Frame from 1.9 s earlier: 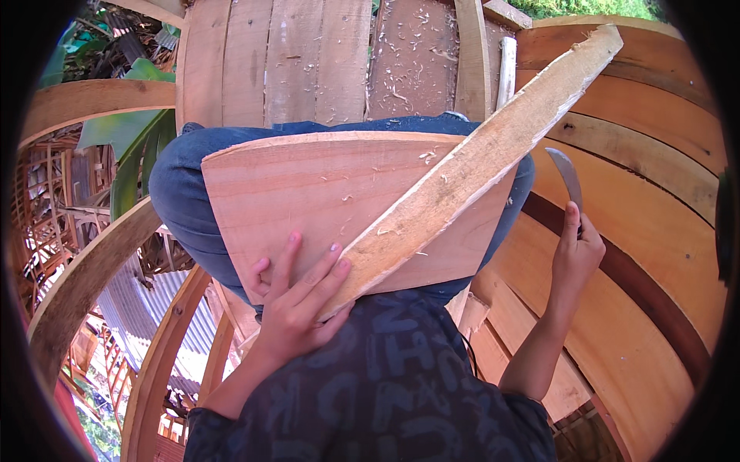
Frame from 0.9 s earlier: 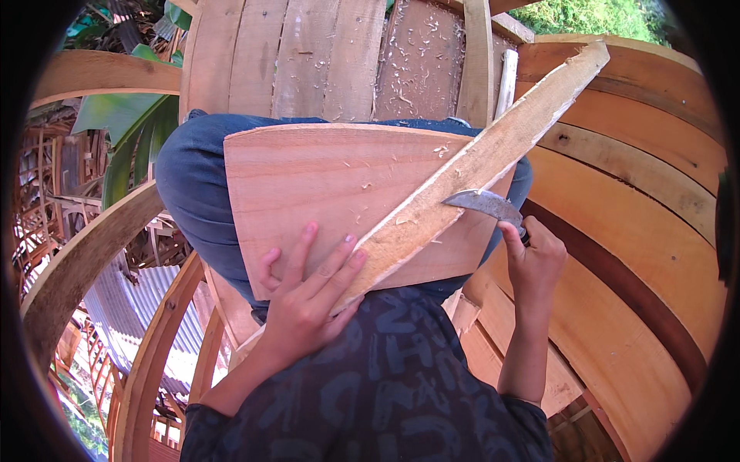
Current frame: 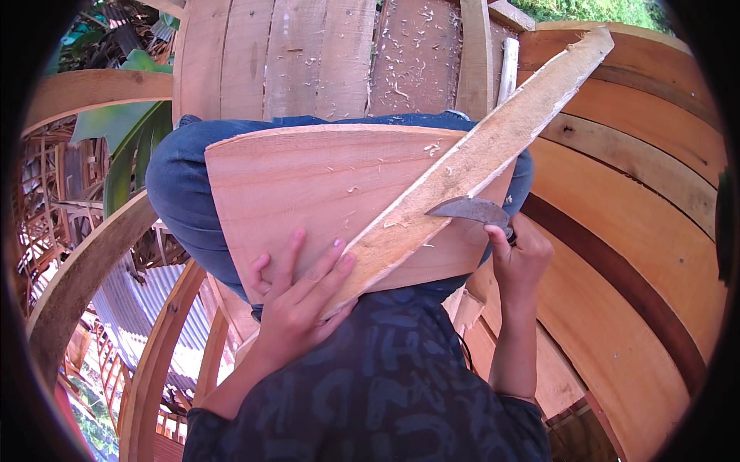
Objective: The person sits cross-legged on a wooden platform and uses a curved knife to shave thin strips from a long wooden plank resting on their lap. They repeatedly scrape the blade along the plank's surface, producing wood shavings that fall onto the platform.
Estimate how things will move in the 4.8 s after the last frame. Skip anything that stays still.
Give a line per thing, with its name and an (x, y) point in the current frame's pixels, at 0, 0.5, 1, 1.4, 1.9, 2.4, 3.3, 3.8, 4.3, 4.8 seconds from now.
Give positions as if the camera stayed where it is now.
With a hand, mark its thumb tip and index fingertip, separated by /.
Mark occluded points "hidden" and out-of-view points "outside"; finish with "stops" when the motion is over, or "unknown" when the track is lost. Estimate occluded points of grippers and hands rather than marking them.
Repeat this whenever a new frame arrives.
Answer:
curved knife: (478, 210) (461, 231) (523, 170) (452, 230) (583, 191) (477, 213) (484, 207) (477, 212) (455, 195) (443, 216)
long pale wooden plank: (466, 171) (473, 171) (463, 162) (463, 154) (464, 150) (450, 155) (466, 150) (464, 142) (454, 139) (448, 151)
left hand: (344, 301)/(347, 259) (340, 308)/(341, 267) (340, 312)/(337, 267) (336, 318)/(328, 272) (335, 316)/(328, 265) (343, 311)/(336, 266) (339, 302)/(337, 258) (330, 305)/(328, 253) (330, 313)/(326, 264) (336, 311)/(331, 263)
right hand: (493, 215)/(515, 234) (471, 251)/(494, 265) (513, 202)/(522, 223) (461, 246)/(490, 258) (569, 198)/(560, 224) (485, 236)/(516, 250) (492, 231)/(507, 251) (480, 234)/(487, 252) (467, 212)/(494, 227) (453, 235)/(485, 248)

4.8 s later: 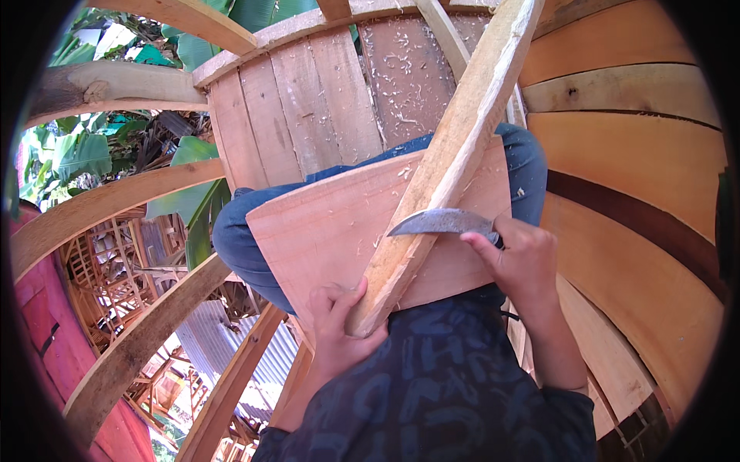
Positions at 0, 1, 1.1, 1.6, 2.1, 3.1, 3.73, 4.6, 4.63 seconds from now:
curved knife: (453, 221) (517, 136) (569, 116) (487, 161) (479, 194) (487, 183) (487, 187) (549, 99) (575, 92)
right hand: (464, 236)/(506, 242) (513, 172)/(544, 194) (557, 138)/(568, 179) (507, 168)/(540, 187) (483, 213)/(532, 221) (500, 197)/(547, 207) (496, 200)/(542, 213) (553, 128)/(585, 167) (575, 119)/(601, 164)

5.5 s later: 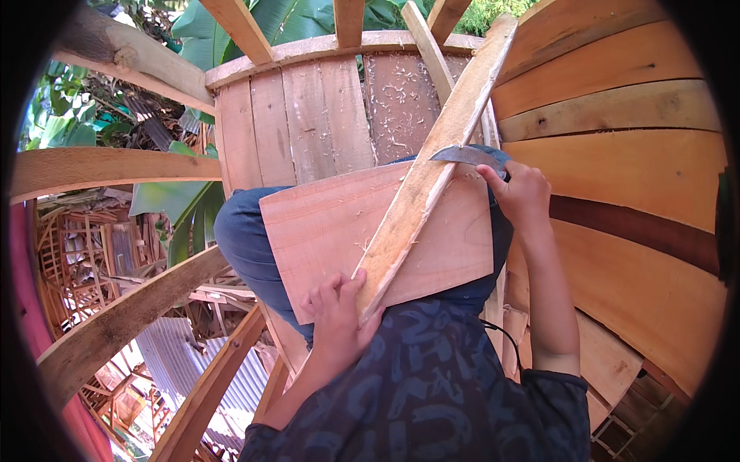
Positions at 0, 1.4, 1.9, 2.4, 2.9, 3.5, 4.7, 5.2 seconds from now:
curved knife: (474, 156) (421, 214) (471, 149) (496, 140) (469, 166) (482, 158) (469, 159) (450, 169)
long pale wooden plank: (437, 164) (445, 143) (444, 138) (445, 143) (445, 157) (440, 162) (449, 140) (436, 138)
left hand: (380, 311)/(361, 272) (376, 307)/(354, 270) (374, 305)/(353, 267) (378, 308)/(358, 271) (380, 311)/(365, 268) (392, 306)/(376, 259) (369, 317)/(356, 274) (358, 320)/(346, 281)
right hand: (476, 166)/(506, 181) (442, 218)/(468, 218) (464, 175)/(483, 184) (502, 160)/(507, 178) (476, 182)/(486, 191) (486, 176)/(489, 184) (471, 178)/(492, 188) (468, 170)/(478, 175)

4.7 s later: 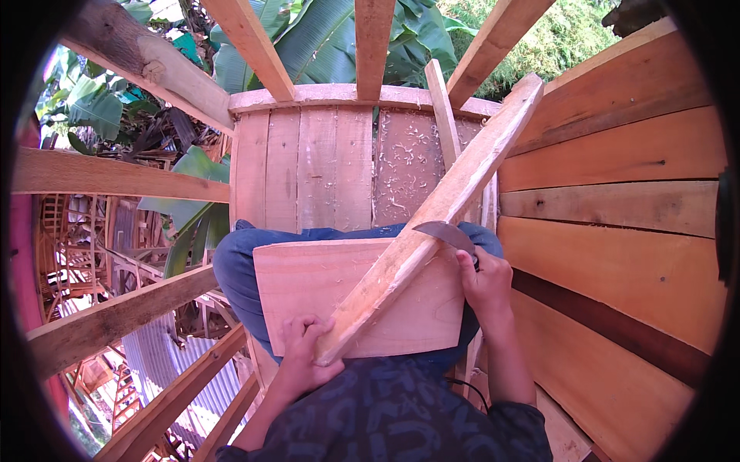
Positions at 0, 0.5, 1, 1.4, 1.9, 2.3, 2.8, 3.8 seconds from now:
curved knife: (454, 237) (432, 246) (455, 209) (451, 204) (450, 205) (480, 236) (487, 247) (405, 305)
long pale wooden plank: (439, 215) (429, 209) (411, 201) (421, 203) (435, 210) (440, 223) (456, 230) (424, 195)
left hand: (337, 362)/(331, 324) (328, 362)/(322, 328) (321, 361)/(314, 328) (332, 346)/(317, 322) (335, 341)/(320, 305) (338, 355)/(320, 317) (343, 363)/(328, 321) (342, 352)/(362, 316)
right hand: (451, 257)/(471, 266) (449, 251)/(461, 253) (456, 226)/(463, 238) (452, 223)/(458, 235) (451, 228)/(457, 233) (461, 255)/(452, 257) (423, 280)/(427, 257) (402, 319)/(442, 319)

